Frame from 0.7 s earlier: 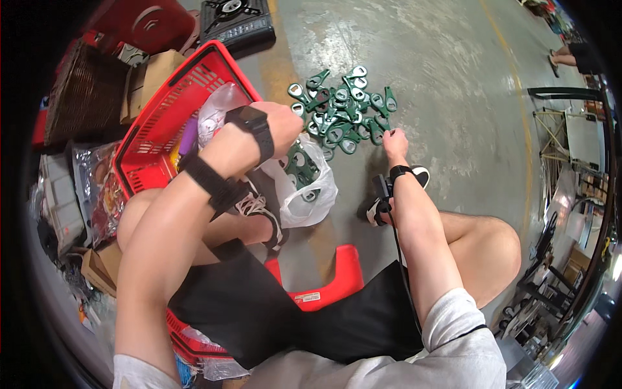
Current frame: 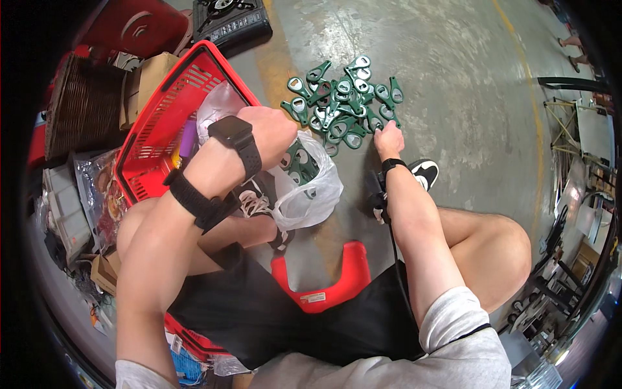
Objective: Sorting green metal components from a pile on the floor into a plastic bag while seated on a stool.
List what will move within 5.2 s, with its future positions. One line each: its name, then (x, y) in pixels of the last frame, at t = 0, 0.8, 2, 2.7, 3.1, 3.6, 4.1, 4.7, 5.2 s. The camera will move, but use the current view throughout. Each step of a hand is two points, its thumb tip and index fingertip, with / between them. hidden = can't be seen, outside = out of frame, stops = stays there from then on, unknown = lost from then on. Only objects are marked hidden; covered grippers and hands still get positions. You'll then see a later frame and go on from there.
translucent white plastic bag: (307, 183) (289, 207) (306, 172) (285, 203) (290, 205) (303, 186) (300, 176) (284, 204) (275, 218)
green metal bottle opener: (389, 114) (389, 114) (389, 114) (335, 130) hidden hidden hidden hidden hidden
green metal bottle opener: (351, 140) (351, 140) (351, 140) (351, 140) (351, 140) (350, 132) (349, 123) (321, 156) hidden
left hand: (260, 145)/(262, 145) (238, 164)/(241, 162) (261, 144)/(263, 143) (236, 161)/(239, 158) (237, 161)/(240, 158) (257, 145)/(260, 142) (251, 141)/(254, 139) (245, 162)/(249, 158) (249, 168)/(254, 162)
right hand: (369, 130)/(380, 126) (302, 148)/(311, 149) (374, 126)/(385, 124) (333, 118)/(338, 121) (309, 132)/(313, 136) (332, 139)/(342, 130) (334, 118)/(352, 122) (292, 153)/(294, 153) (320, 152)/(325, 155)

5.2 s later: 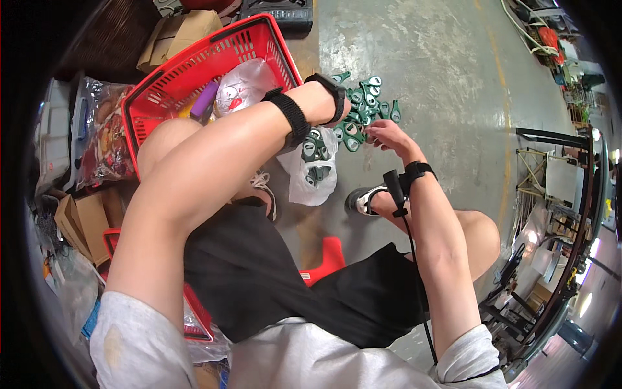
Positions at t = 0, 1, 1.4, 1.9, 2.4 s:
translucent white plastic bag: (312, 169) (354, 142) (351, 143) (329, 156) (312, 171)
green metal bottle opener: (351, 142) (351, 142) (352, 120) (356, 128) hidden
left hand: (305, 116)/(308, 114) (320, 100)/(320, 99) (324, 98)/(323, 99) (308, 97)/(308, 96) (310, 115)/(317, 113)
right hand: (352, 130)/(353, 135) (343, 121)/(360, 126) (348, 116)/(350, 120) (341, 124)/(345, 129) (298, 172)/(306, 170)

